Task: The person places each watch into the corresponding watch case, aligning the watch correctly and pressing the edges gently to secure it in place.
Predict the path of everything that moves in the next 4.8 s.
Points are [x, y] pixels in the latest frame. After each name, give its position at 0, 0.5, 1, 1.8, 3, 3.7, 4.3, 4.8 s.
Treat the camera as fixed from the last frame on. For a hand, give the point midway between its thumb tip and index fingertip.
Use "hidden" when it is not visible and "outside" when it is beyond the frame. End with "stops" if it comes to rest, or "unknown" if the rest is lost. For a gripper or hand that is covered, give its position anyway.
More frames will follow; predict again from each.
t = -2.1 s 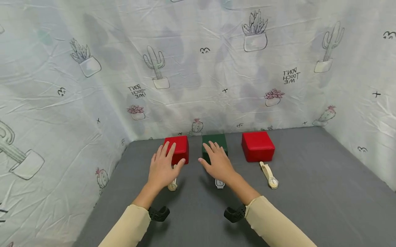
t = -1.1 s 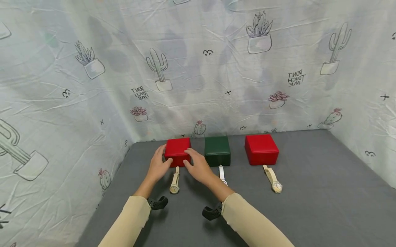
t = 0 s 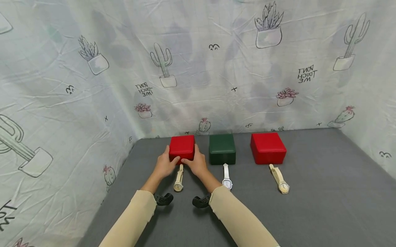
red watch box: [182, 149] [182, 149] [182, 147] [183, 141] stops
white watch cushion: hidden hidden [183, 152] [183, 152] [183, 151] [182, 146] [173, 150] [165, 163]
left hand: [171, 152] [172, 150] [170, 143] [174, 145] [182, 150] [181, 147] [171, 149] [162, 162]
right hand: [186, 151] [188, 150] [192, 150] [191, 151] [189, 152] [189, 153] [187, 153] [178, 174]

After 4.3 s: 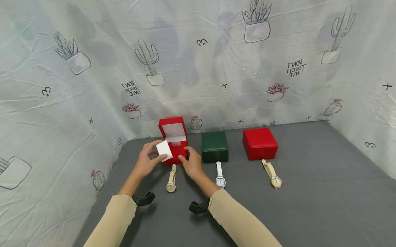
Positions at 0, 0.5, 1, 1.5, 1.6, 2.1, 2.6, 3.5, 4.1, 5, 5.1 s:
cream wristwatch: [172, 180] [172, 180] [170, 180] [170, 175] [171, 172] [175, 167] [179, 165] stops
white watch cushion: [164, 150] [156, 165] [156, 171] [157, 170] [158, 169] [164, 165] [171, 163] [171, 162] [173, 160] stops
left hand: [162, 149] [153, 163] [153, 170] [154, 169] [154, 169] [160, 165] [167, 163] [167, 160] [170, 160] stops
right hand: [179, 153] [170, 175] [166, 188] [165, 177] [166, 174] [170, 165] [176, 157] [179, 153] [179, 158] [180, 156] [180, 153]

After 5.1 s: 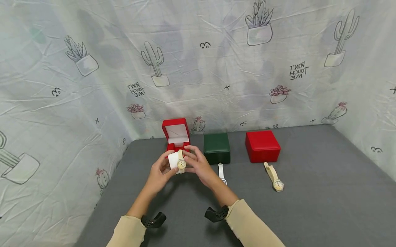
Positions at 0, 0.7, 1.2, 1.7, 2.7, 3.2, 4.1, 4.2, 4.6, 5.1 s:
red watch box: [177, 140] [177, 140] [177, 140] [177, 140] [177, 140] [177, 140] [177, 140] [177, 140] [177, 142] [175, 148]
cream wristwatch: [181, 163] [184, 162] [182, 158] [184, 160] [175, 151] stops
white watch cushion: [176, 163] [181, 162] [180, 159] [184, 162] [175, 152] stops
left hand: [174, 161] [176, 160] [176, 157] [180, 160] [171, 151] [171, 148] [170, 145] [165, 138] [163, 125] [163, 133]

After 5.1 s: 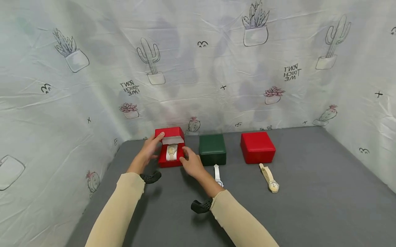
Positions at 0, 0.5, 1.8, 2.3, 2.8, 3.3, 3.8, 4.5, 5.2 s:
green watch box: [212, 150] [212, 150] [212, 150] [213, 149] [212, 147] [212, 142] [212, 139] stops
white watch cushion: hidden hidden hidden hidden [213, 150] [213, 150] [213, 150] [213, 145] [203, 156]
left hand: [158, 133] [159, 150] [204, 143] [203, 145] [201, 137] [200, 129] [206, 143] [212, 145] [200, 156]
right hand: [178, 153] [177, 153] [220, 142] [217, 149] [220, 147] [221, 148] [222, 148] [222, 148] [226, 146]

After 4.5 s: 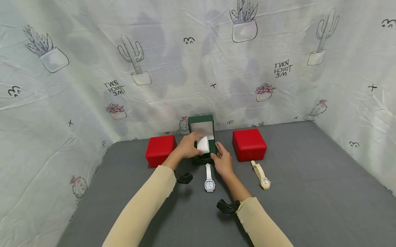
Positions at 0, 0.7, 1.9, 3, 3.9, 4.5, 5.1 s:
white wristwatch: [209, 180] [209, 180] [210, 183] [218, 166] [216, 166] [209, 158] [211, 159]
white watch cushion: [203, 145] [192, 157] [195, 170] [206, 166] [210, 163] [205, 159] [209, 161]
left hand: [202, 145] [189, 157] [194, 171] [204, 166] [210, 164] [202, 159] [206, 161]
right hand: [212, 148] [217, 145] [206, 177] [211, 156] [211, 152] [208, 157] [210, 157]

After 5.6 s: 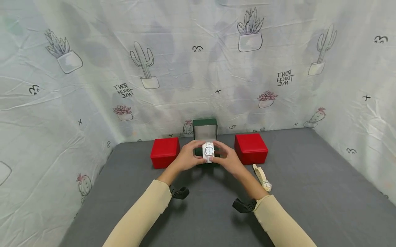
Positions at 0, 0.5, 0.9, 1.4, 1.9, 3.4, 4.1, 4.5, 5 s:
green watch box: [205, 140] [205, 140] [205, 140] [207, 143] [208, 150] stops
red watch box: [251, 149] [251, 149] [251, 149] [251, 149] [251, 149] [252, 150] [253, 148] [250, 141] [250, 141]
left hand: [204, 152] [204, 153] [202, 147] [194, 122] [197, 140] [241, 145] [238, 142] [241, 136] [252, 150]
right hand: [209, 151] [211, 153] [212, 155] [215, 153] [216, 150] [265, 142] [261, 151] stops

